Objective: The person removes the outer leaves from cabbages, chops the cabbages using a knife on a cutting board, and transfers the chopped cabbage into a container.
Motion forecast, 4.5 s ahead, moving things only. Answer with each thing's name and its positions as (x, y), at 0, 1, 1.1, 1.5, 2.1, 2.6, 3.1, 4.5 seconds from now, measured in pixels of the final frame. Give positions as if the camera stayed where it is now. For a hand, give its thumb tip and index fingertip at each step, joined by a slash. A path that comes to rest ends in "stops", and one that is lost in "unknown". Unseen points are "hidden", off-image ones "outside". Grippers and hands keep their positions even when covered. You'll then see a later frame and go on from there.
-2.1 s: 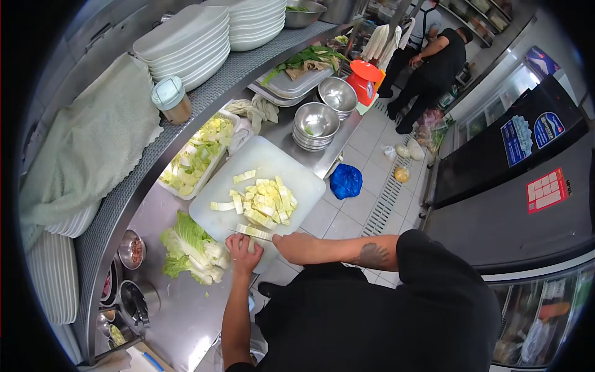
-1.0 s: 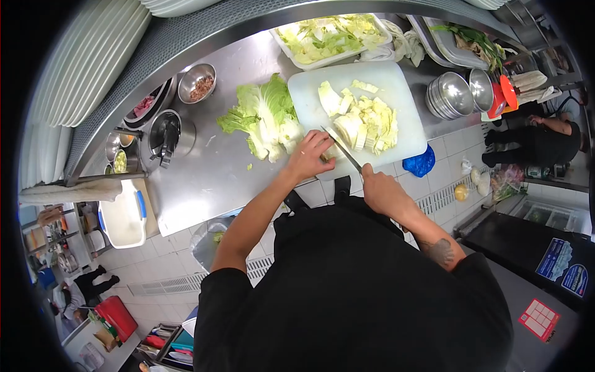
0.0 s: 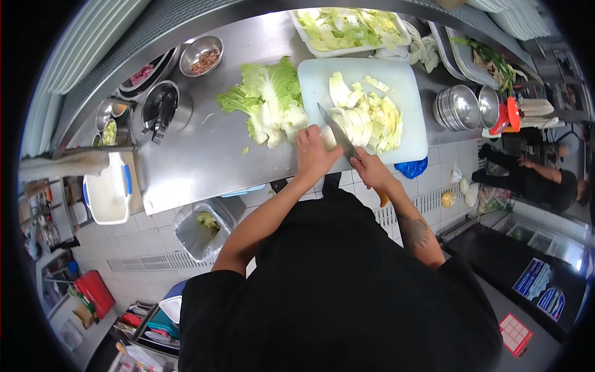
orange-handled knife: (348, 147) (415, 101) (413, 103) (417, 108) stops
cabbage stem end: (325, 139) (242, 206) (211, 231) hidden hidden hidden hidden hidden
pile of pale chopped cabbage: (369, 118) (369, 118) (369, 118) (369, 118) (357, 106) (381, 71) (374, 29) hidden
left hand: (337, 145)/(321, 132) (241, 201)/(235, 201) (211, 223)/(206, 224) (248, 189)/(217, 172) (367, 143)/(370, 108) (385, 91)/(391, 59) (346, 24)/(340, 13) (356, 136)/(355, 91)
right hand: (353, 160)/(357, 161) (418, 120)/(426, 117) (416, 121)/(423, 120) (395, 117)/(404, 113) (371, 111)/(389, 107) (393, 61)/(415, 58) (383, 27)/(388, 24) (391, 38)/(395, 33)

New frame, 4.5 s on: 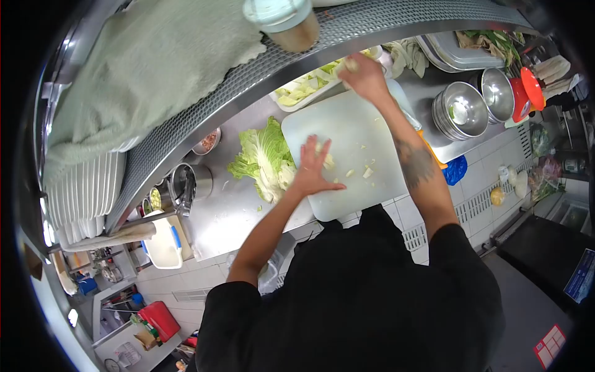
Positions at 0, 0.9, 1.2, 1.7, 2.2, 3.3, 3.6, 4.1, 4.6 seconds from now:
bunch of green cabbage leaves: (264, 161) (259, 161) (256, 162) (261, 174) (262, 168) (240, 179) (220, 187) (204, 214) (180, 293)
single green cabbage leaf: hidden hidden hidden hidden hidden (264, 195) (248, 175) (242, 210) (212, 299)
left hand: (343, 183)/(329, 140) (283, 172)/(250, 165) (281, 173)/(252, 161) (229, 186)/(221, 184) (270, 180)/(249, 176) (248, 198)/(240, 187) (237, 205)/(225, 202) (221, 239)/(208, 231) (205, 315)/(194, 300)
right hand: (340, 72)/(346, 63) (334, 170)/(343, 153) (350, 160)/(353, 149) (280, 122)/(283, 117) (288, 191)/(291, 178) (274, 192)/(273, 181) (265, 199)/(272, 179) (265, 211)/(260, 202) (230, 267)/(227, 252)

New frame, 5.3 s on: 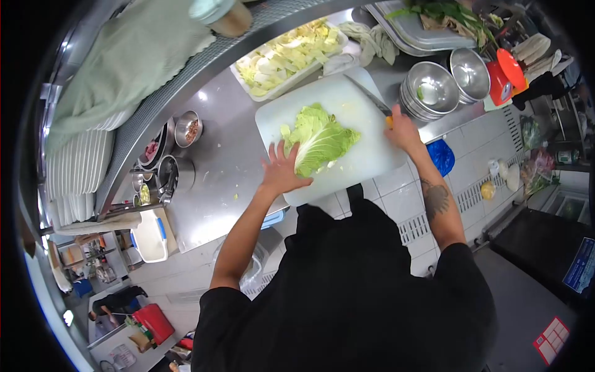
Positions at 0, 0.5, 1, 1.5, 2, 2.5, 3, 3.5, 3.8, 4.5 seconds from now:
orange-handled knife: (381, 107) (346, 133) (353, 117) (322, 125) (313, 137) (309, 147) (299, 153) (295, 147) (292, 163) (351, 115)
bunch of green cabbage leaves: (317, 139) (321, 139) (317, 141) (311, 136) (319, 131) (321, 131) (321, 129) (319, 132) (322, 130) (325, 127)
left hand: (307, 178)/(298, 144) (324, 143)/(326, 127) (316, 147)/(318, 132) (315, 148)/(317, 134) (311, 148)/(310, 139) (302, 153)/(302, 146) (294, 158)/(293, 151) (289, 170)/(286, 159) (292, 170)/(289, 157) (302, 180)/(298, 160)
right hand: (390, 127)/(395, 112) (359, 151)/(360, 146) (363, 134)/(364, 129) (340, 142)/(341, 136) (334, 153)/(335, 150) (330, 166)/(331, 161) (326, 170)/(326, 164) (321, 165)/(322, 159) (317, 179)/(318, 174) (363, 133)/(370, 130)

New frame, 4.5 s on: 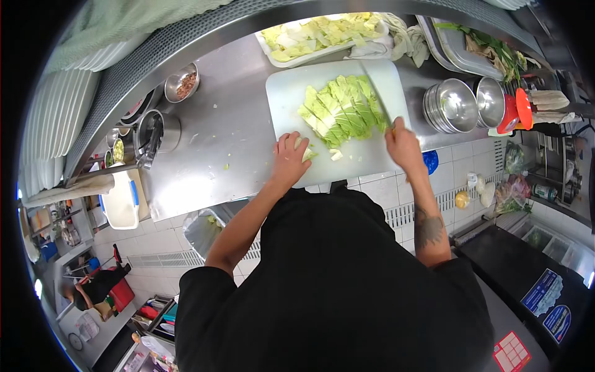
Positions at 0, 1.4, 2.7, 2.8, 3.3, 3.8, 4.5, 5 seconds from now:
orange-handled knife: (382, 110) (345, 154) (359, 139) (352, 142) (330, 78) (387, 110) stops
bunch of green cabbage leaves: (342, 112) (342, 112) (329, 103) (330, 103) (307, 40) (295, 44) (293, 44) (235, 75)
white tray of chopped cabbage: (322, 37) (322, 37) (322, 37) (322, 37) (322, 37) (322, 37) (321, 40) (270, 72)
left hand: (307, 162)/(307, 140) (183, 254)/(178, 254) (346, 114)/(338, 96) (343, 115)/(338, 102) (319, 46)/(314, 37) (298, 23)/(294, 18) (272, 44)/(277, 38) (214, 96)/(217, 76)
right hand: (387, 130)/(394, 129) (191, 243)/(185, 236) (351, 166)/(356, 143) (340, 168)/(346, 147) (314, 107)/(325, 82) (368, 138)/(382, 121) (371, 140)/(387, 130) (370, 140)/(387, 131)

